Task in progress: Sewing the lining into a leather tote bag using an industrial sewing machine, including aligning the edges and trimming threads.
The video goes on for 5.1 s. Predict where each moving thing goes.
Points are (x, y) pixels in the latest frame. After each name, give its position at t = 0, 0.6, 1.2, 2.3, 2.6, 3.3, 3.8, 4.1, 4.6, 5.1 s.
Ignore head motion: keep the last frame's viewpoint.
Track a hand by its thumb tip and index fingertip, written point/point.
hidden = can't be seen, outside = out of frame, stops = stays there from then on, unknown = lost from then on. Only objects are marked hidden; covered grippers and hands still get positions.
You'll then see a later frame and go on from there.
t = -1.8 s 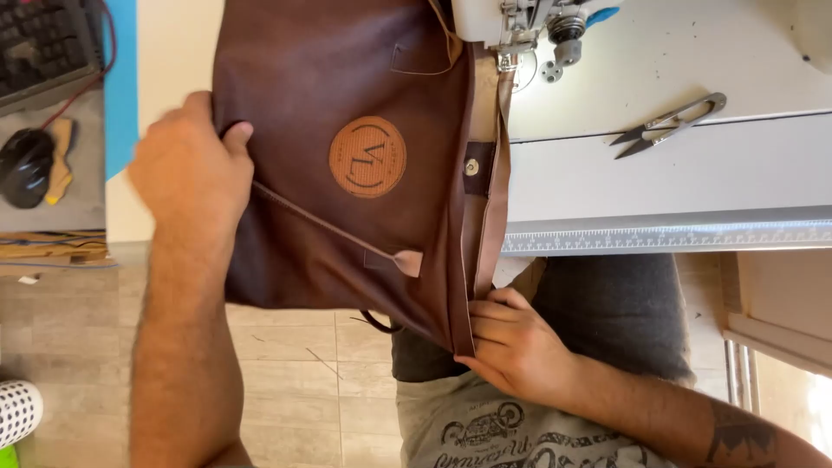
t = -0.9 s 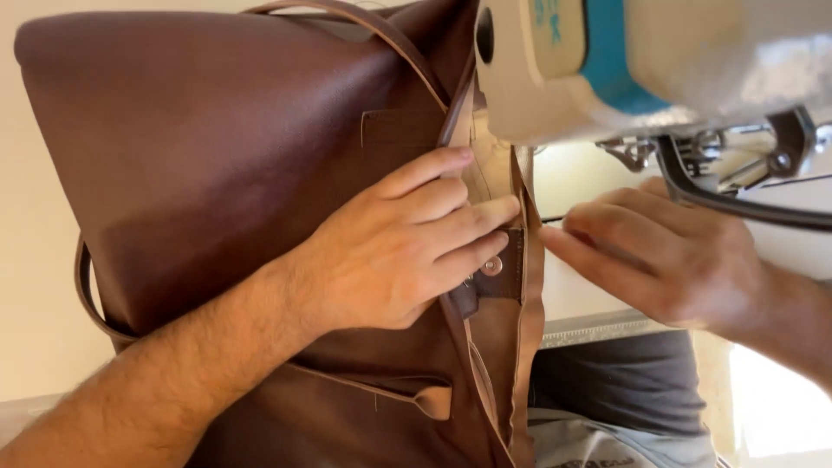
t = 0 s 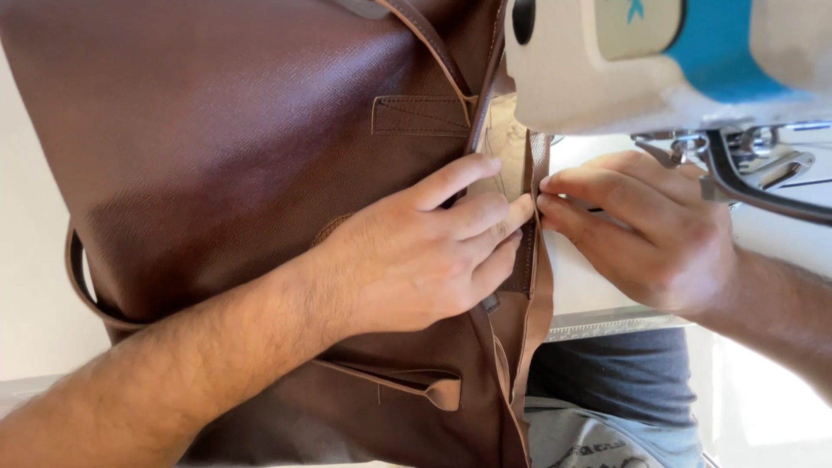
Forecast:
brown leather tote bag: (289, 208) (297, 206) (293, 207) (296, 204) (295, 203) (293, 198) (294, 198) (293, 212) (311, 202) (329, 202)
left hand: (495, 254)/(512, 229) (508, 251)/(504, 215) (467, 262)/(517, 205) (471, 251)/(513, 199) (472, 248)/(512, 196) (507, 227)/(507, 188) (474, 226)/(476, 200) (504, 236)/(497, 224) (478, 256)/(466, 265) (465, 271)/(461, 271)
right hand: (545, 200)/(550, 205) (553, 196)/(554, 203) (569, 201)/(546, 196) (556, 202)/(552, 195) (555, 195)/(549, 191) (556, 181)/(544, 174) (561, 206)/(552, 185) (544, 241)/(567, 248) (561, 263)/(581, 242) (576, 264)/(590, 234)

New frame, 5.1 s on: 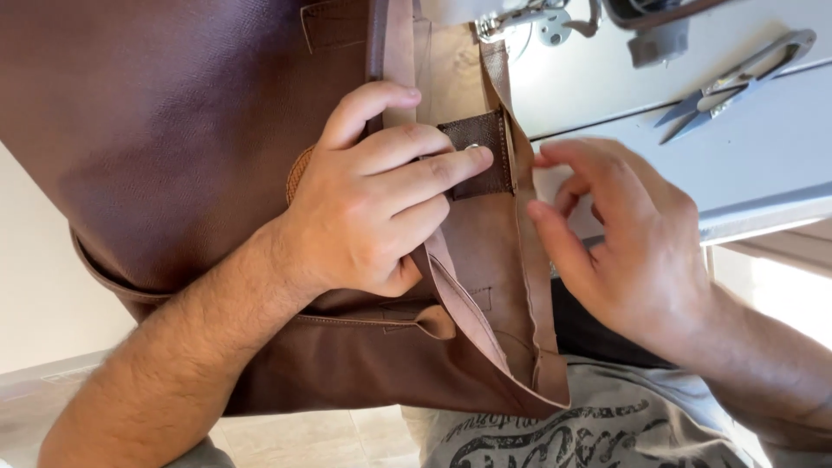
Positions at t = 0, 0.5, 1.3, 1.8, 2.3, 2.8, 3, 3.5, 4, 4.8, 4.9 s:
left hand: (414, 214)/(412, 215) (447, 238)/(437, 212) (469, 236)/(458, 211) (468, 228)/(469, 201) (462, 224)/(468, 199) (462, 253)/(464, 211) (464, 255)/(465, 209) (465, 267)/(475, 209) (465, 243)/(468, 208) (468, 233)/(470, 220) (471, 238)/(475, 217)
right hand: (541, 195)/(549, 159) (519, 241)/(547, 209) (503, 250)/(514, 278) (550, 225)/(546, 272) (548, 139)/(513, 153) (518, 151)/(521, 159) (503, 157)/(512, 165) (490, 154)/(511, 147) (490, 151)/(498, 146) (491, 165)/(500, 145) (507, 158)/(516, 156)

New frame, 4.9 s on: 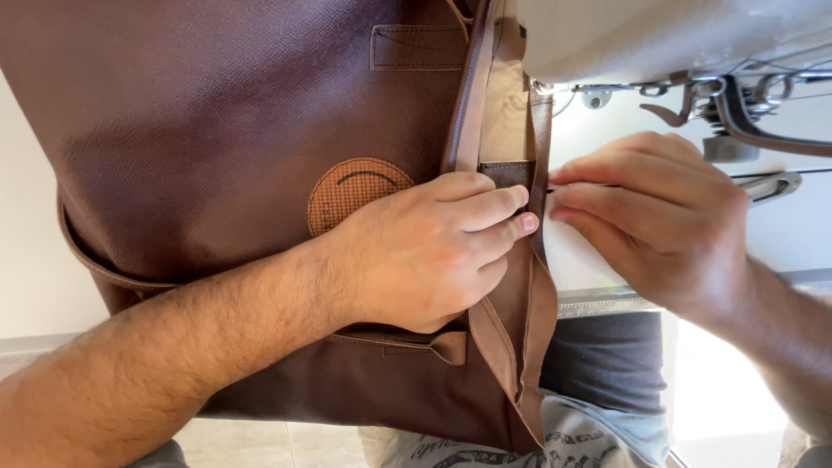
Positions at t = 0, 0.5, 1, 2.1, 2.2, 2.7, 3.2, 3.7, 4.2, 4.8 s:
brown leather tote bag: (282, 156) (282, 155) (286, 149) (305, 146) (324, 153) (299, 143) (282, 145) stops
left hand: (498, 271)/(498, 251) (496, 276)/(491, 256) (497, 283)/(512, 246) (518, 287)/(564, 235) (529, 320)/(562, 235) (527, 277)/(557, 227) (499, 280)/(551, 222) (494, 281)/(540, 224) (495, 279)/(540, 225) (502, 269)/(535, 224)
right hand: (549, 204)/(557, 203) (567, 289)/(577, 278) (517, 338)/(556, 376) (504, 311)/(564, 353) (512, 293)/(568, 321) (548, 251)/(561, 303) (548, 235)/(572, 207) (576, 199)/(567, 162) (537, 159)/(561, 179) (528, 163)/(566, 174)

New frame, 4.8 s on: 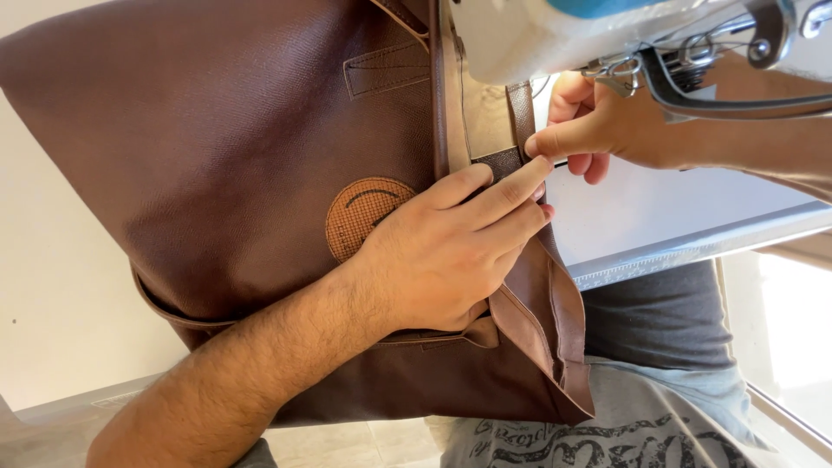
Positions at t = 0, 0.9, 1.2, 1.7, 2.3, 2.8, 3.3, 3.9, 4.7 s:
brown leather tote bag: (289, 186) (281, 183) (279, 179) (281, 182) (275, 181) (276, 180) (267, 179) (252, 173) (236, 171)
left hand: (513, 257)/(537, 207) (498, 268)/(537, 206) (498, 276)/(534, 206) (496, 277)/(533, 209) (500, 286)/(529, 205) (498, 279)/(527, 200) (485, 264)/(527, 191) (478, 258)/(520, 185) (480, 252)/(519, 175)
right hand: (527, 145)/(568, 147) (565, 138)/(528, 141) (566, 153)/(531, 140) (559, 149)/(525, 136) (554, 151)/(519, 134) (556, 148)/(517, 129) (544, 169)/(519, 142) (554, 154)/(512, 128) (559, 190)/(530, 160)

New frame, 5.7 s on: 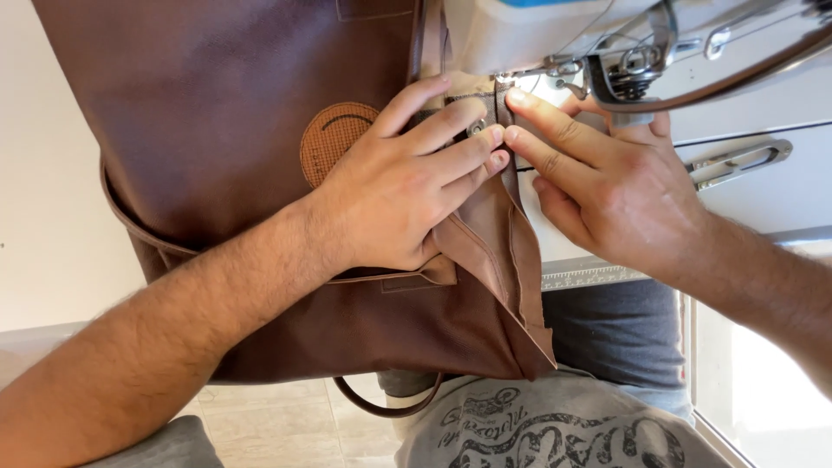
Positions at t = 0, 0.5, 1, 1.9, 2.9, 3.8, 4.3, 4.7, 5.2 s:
brown leather tote bag: (273, 114) (272, 109) (240, 102) (260, 116) (280, 126) (287, 119) (283, 114) (288, 111) (281, 109)
left hand: (478, 226)/(501, 147) (472, 285)/(498, 150) (473, 292)/(505, 140) (471, 283)/(497, 138) (476, 223)/(500, 133) (497, 237)/(507, 120) (499, 218)/(512, 108) (489, 199)/(509, 113) (491, 209)/(499, 107)
right hand: (545, 166)/(506, 130) (540, 164)/(506, 122) (556, 158)/(510, 106) (540, 158)/(513, 118) (544, 171)/(516, 119) (555, 145)/(524, 122) (545, 136)/(525, 110) (549, 138)/(527, 111) (545, 136)/(520, 105)

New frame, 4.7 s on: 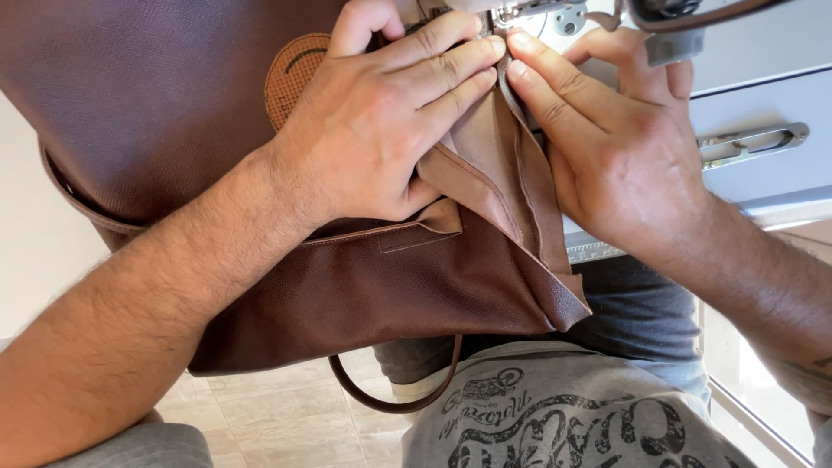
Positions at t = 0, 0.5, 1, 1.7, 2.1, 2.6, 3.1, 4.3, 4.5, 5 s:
brown leather tote bag: (237, 78) (229, 76) (226, 73) (230, 83) (226, 82) stops
left hand: (476, 169)/(495, 67) (478, 180)/(483, 61) (463, 170)/(474, 60) (468, 151)/(496, 108) (437, 158)/(452, 122) (448, 182)/(457, 116) (437, 179)/(465, 96) (451, 177)/(482, 87) (453, 174)/(480, 87) (445, 158)/(477, 79)
right hand: (541, 95)/(515, 64) (537, 93)/(507, 58) (554, 109)/(532, 106) (519, 107)/(514, 95) (495, 106)/(506, 96) (498, 114)/(498, 102) (499, 115)/(506, 96) (520, 111)/(495, 91) (524, 108)/(493, 92) (519, 109)/(495, 83)

